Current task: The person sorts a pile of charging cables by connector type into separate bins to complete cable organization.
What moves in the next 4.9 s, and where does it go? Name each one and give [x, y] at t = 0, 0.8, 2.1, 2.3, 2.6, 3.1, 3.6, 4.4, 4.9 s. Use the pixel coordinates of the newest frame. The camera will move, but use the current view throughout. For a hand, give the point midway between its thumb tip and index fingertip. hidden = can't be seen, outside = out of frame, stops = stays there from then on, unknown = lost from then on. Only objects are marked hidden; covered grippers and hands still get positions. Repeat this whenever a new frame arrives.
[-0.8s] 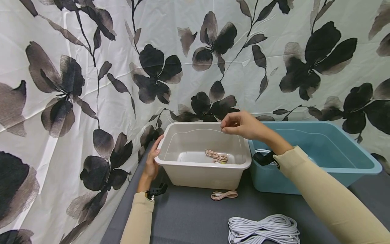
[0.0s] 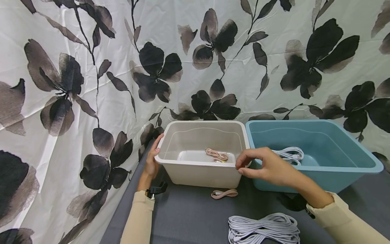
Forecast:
white coiled cable bundle: [263, 224] [263, 224] [260, 229] [260, 226] [259, 219] [257, 205] [260, 196] [277, 148] [282, 128]
right hand: [243, 171] [259, 212] [261, 229] [261, 228] [261, 221] [259, 208] [264, 198] [284, 149] [289, 128]

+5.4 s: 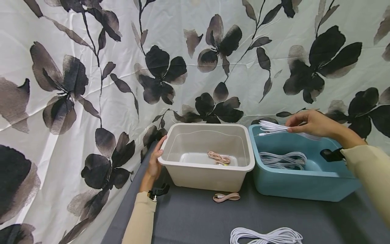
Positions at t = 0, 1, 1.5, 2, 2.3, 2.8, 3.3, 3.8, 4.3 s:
white coiled cable bundle: [288, 129] [284, 153] stops
right hand: [292, 129] [291, 124] [288, 137] [281, 165] [276, 189] [271, 219] [268, 234] stops

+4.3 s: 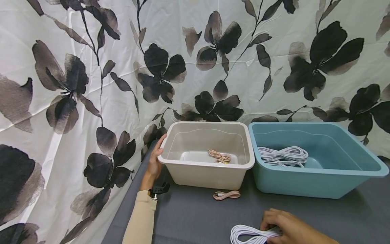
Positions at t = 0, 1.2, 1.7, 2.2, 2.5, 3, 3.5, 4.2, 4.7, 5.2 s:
white coiled cable bundle: [266, 235] [266, 218] [269, 209] [277, 194] [285, 180] [298, 147] [297, 132] [291, 130] [284, 129] [279, 151]
right hand: [268, 238] [270, 221] [272, 213] [280, 198] [286, 186] [301, 150] [305, 132] [295, 129] [288, 130] [288, 122]

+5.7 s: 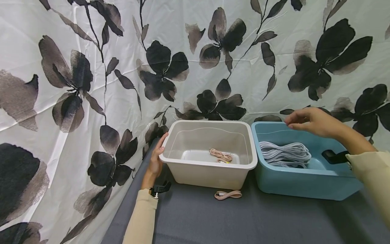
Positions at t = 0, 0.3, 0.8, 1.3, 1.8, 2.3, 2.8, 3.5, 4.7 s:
small pink coiled cable: [228, 195] [228, 195] [228, 195] [228, 195] [228, 195] [228, 195] [229, 197] [233, 202] [231, 198]
right hand: [292, 125] [286, 135] [266, 161] [248, 182] [234, 198] [233, 197] [235, 199] [240, 204] [236, 201]

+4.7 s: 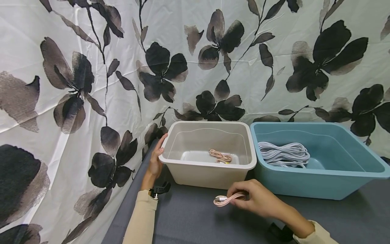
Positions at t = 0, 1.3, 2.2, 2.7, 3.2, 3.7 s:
small pink coiled cable: [229, 199] [228, 144] [226, 123] [227, 121] [220, 156] [220, 156]
right hand: [234, 201] [234, 147] [231, 125] [231, 122] [231, 122] [240, 125]

